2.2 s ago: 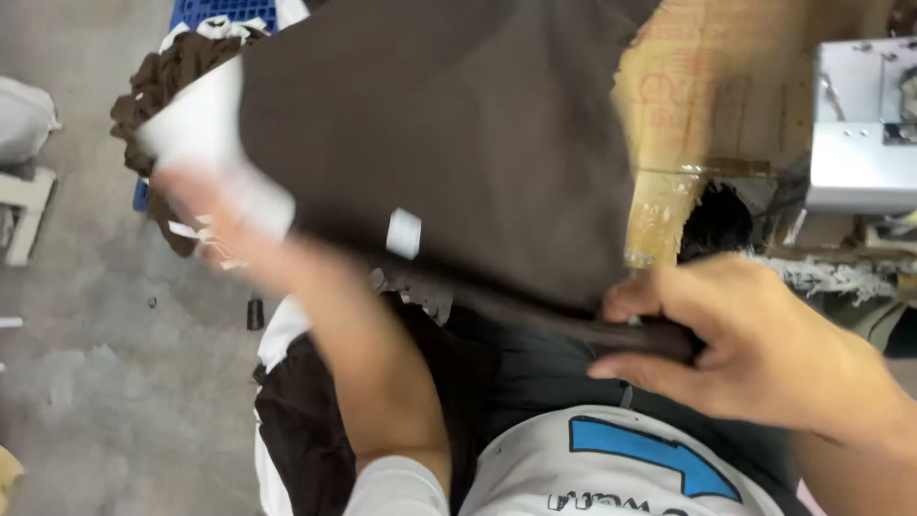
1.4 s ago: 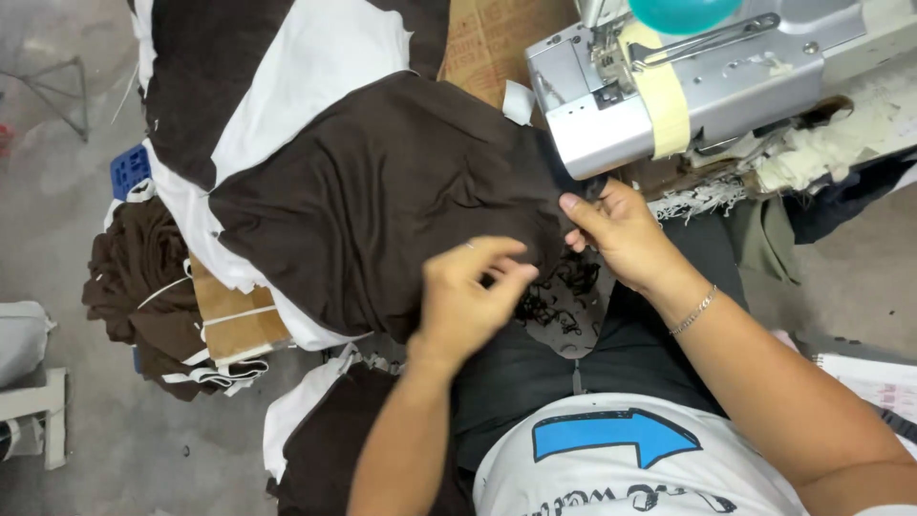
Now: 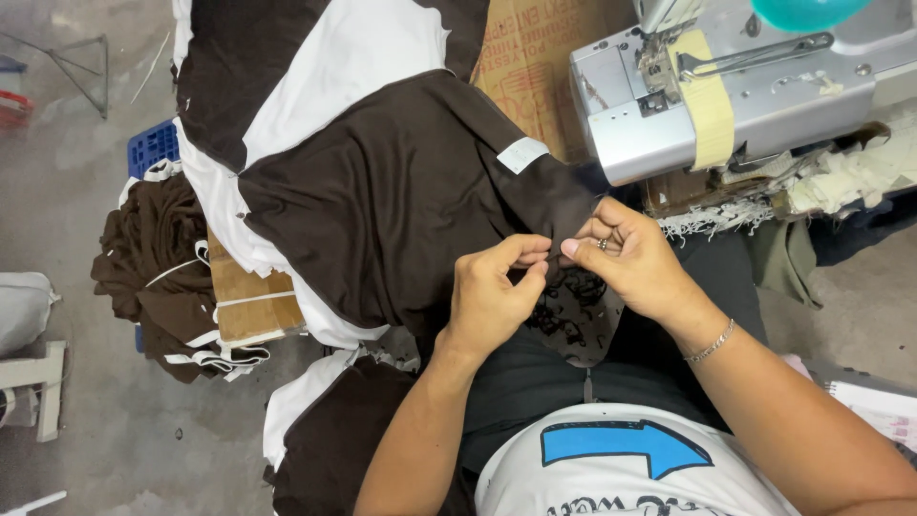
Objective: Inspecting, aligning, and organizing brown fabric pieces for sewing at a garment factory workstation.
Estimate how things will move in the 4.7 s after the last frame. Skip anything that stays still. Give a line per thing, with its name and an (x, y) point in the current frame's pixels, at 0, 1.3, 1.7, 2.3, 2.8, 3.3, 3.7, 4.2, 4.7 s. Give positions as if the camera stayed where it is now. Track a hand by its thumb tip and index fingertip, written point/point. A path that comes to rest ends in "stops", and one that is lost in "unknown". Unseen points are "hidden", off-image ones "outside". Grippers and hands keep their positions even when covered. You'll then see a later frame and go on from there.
brown shirt with white sleeves: (401, 201) (388, 198) (389, 197) (388, 199) (388, 200) (385, 201) (384, 203) (376, 202) (367, 204)
left hand: (542, 263)/(550, 242) (541, 257)/(531, 225) (537, 254)/(530, 220) (538, 260)/(542, 232) (535, 256)/(540, 232) (527, 252)/(538, 233) (489, 236)/(505, 231) (407, 273)/(430, 244) (399, 283)/(415, 267)
right hand: (567, 247)/(562, 219) (555, 237)/(557, 224) (546, 246)/(550, 223) (556, 248)/(558, 223) (551, 244)/(549, 223) (550, 246)/(545, 218) (579, 217)/(560, 219) (572, 253)/(556, 231) (535, 279)/(505, 256)

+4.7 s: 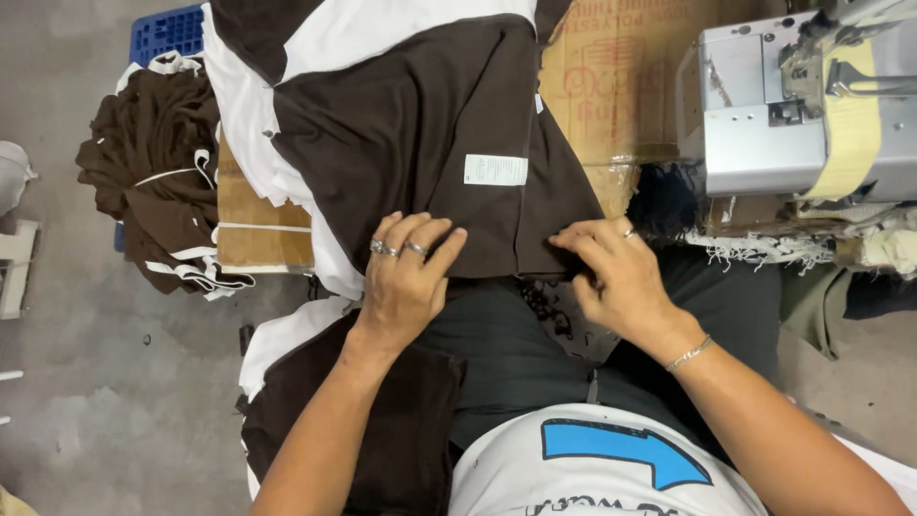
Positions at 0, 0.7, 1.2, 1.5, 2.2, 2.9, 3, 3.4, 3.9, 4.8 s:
brown shirt with white sleeves: (423, 151) (415, 160) (416, 158) (416, 159) (412, 153) (410, 168) (401, 170) (437, 168) (626, 211) (598, 202)
left hand: (440, 248)/(463, 234) (457, 240)/(441, 248) (453, 243)/(440, 250) (454, 244)/(438, 254) (461, 263)/(460, 241) (511, 178)/(515, 183) (521, 176)/(524, 178) (599, 149)/(595, 148) (785, 69)/(740, 77) (789, 16)/(765, 3)
right hand: (579, 273)/(557, 243) (531, 242)/(543, 247) (524, 244)/(545, 249) (524, 246)/(543, 248) (531, 255)/(530, 237) (608, 269)/(604, 245) (621, 272)/(625, 252) (671, 291)/(701, 184) (863, 257)/(850, 225) (784, 247)/(794, 214)

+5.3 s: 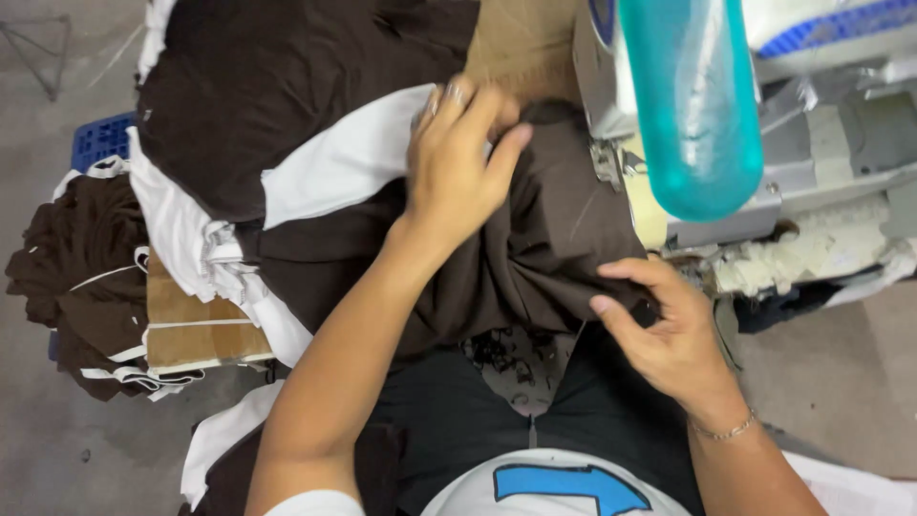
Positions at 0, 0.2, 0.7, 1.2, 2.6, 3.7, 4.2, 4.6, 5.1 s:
brown shirt with white sleeves: (458, 258) (436, 243) (454, 250) (467, 241) (449, 233) (320, 284) (346, 259) (342, 257) (415, 241)
left hand: (523, 131)/(503, 127) (510, 339)/(539, 314) (458, 357)/(466, 366) (473, 336)/(488, 305) (485, 321)/(498, 328) outside outside outside (201, 243)/(233, 242)
right hand: (599, 298)/(604, 271) (560, 320)/(574, 314) (614, 316)/(624, 269) (521, 389)/(548, 379) (552, 326)/(544, 335) (666, 222)/(655, 226) (583, 219)/(582, 192) (587, 264)/(591, 263) (599, 295)/(595, 298)

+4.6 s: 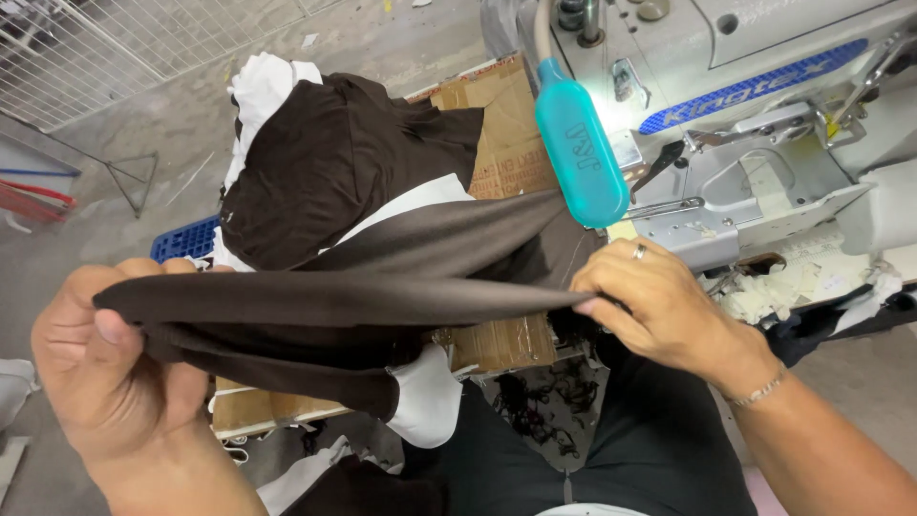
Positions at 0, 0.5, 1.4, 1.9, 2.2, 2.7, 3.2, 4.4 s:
brown shirt with white sleeves: (380, 301) (434, 288) (474, 274) (469, 282) (471, 290) (480, 285) (476, 289) (480, 267)
left hand: (106, 320)/(149, 326) (287, 292)/(303, 294) (472, 312)/(449, 309) (415, 261)/(426, 253) (435, 262)/(451, 266) (453, 289)/(474, 291) (464, 270)/(484, 269) (512, 347)/(495, 342)
right hand: (578, 300)/(582, 300) (591, 325)/(590, 330) (588, 322)/(589, 324) (582, 314)/(587, 317) (577, 315)/(588, 316) (574, 321)/(583, 328) (579, 325)/(585, 331) (583, 328)/(584, 328)

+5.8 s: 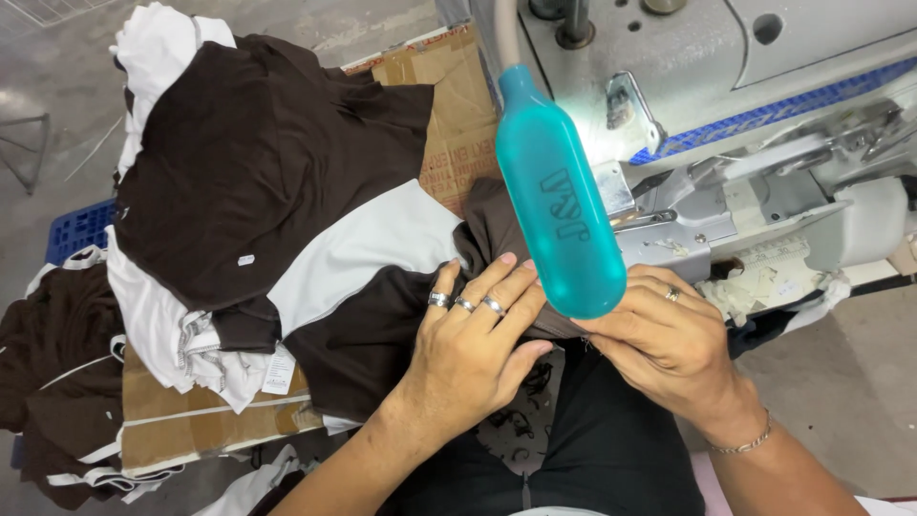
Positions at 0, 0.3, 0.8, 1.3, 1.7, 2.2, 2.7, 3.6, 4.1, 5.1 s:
brown shirt with white sleeves: (401, 301) (390, 303) (388, 301) (371, 314) (370, 343) (369, 363) (351, 421) outside outside outside
brown shirt with white sleeves: (258, 158) (258, 158) (258, 158) (258, 158) (258, 158) (258, 158) (258, 158) (258, 158) (258, 158) (271, 225)
left hand: (552, 336)/(544, 287) (542, 316)/(529, 259) (538, 330)/(525, 268) (510, 292)/(515, 241) (516, 268)/(522, 251) (511, 261)/(513, 252) (408, 322)/(416, 319) outside outside (256, 356)/(256, 323)
right hand: (584, 318)/(576, 317) (577, 290)/(613, 318) (569, 300)/(568, 277) (578, 281)/(577, 267) (580, 283)/(580, 280) (579, 288)/(582, 289) (590, 295)/(592, 294) outside outside (333, 227)/(332, 228)

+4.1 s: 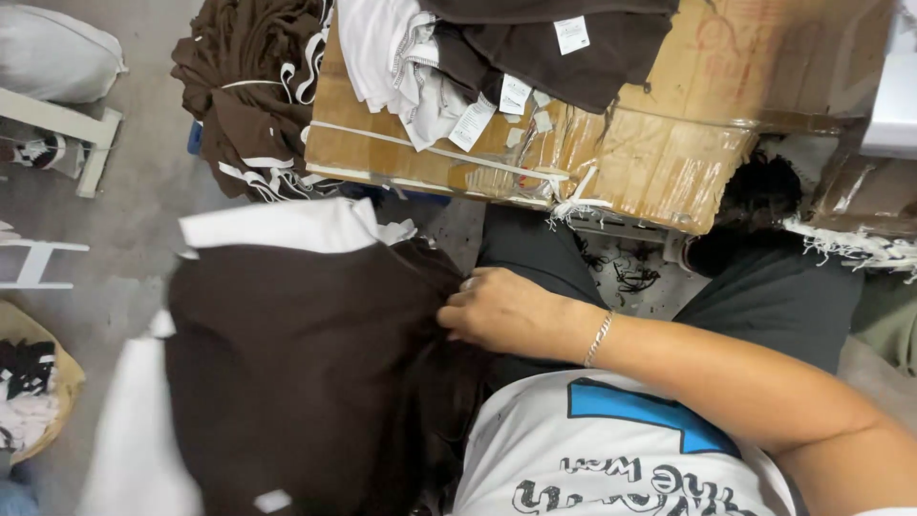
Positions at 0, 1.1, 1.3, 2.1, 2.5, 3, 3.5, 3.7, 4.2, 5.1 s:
brown shirt with white sleeves: (301, 373) (370, 316) stops
brown shirt with white sleeves: (552, 14) outside outside (648, 135) (602, 86) (612, 75) (598, 63) (597, 67) (543, 83) (533, 79)
left hand: (178, 442)/(173, 414) (495, 68)/(498, 33) (347, 24)/outside outside (716, 246)/(714, 222) (724, 239)/(701, 196) (687, 203)/(665, 203) (585, 151)/(595, 169) (567, 185)/(573, 190) (573, 190)/(552, 199)
right hand: (448, 332)/(458, 325) outside (598, 83)/(575, 86) (768, 176)/(778, 133) (714, 201)/(745, 163) (710, 179)/(767, 112) (683, 187)/(751, 110) (718, 186)/(750, 136) (658, 231)/(644, 191) (626, 208)/(631, 209)

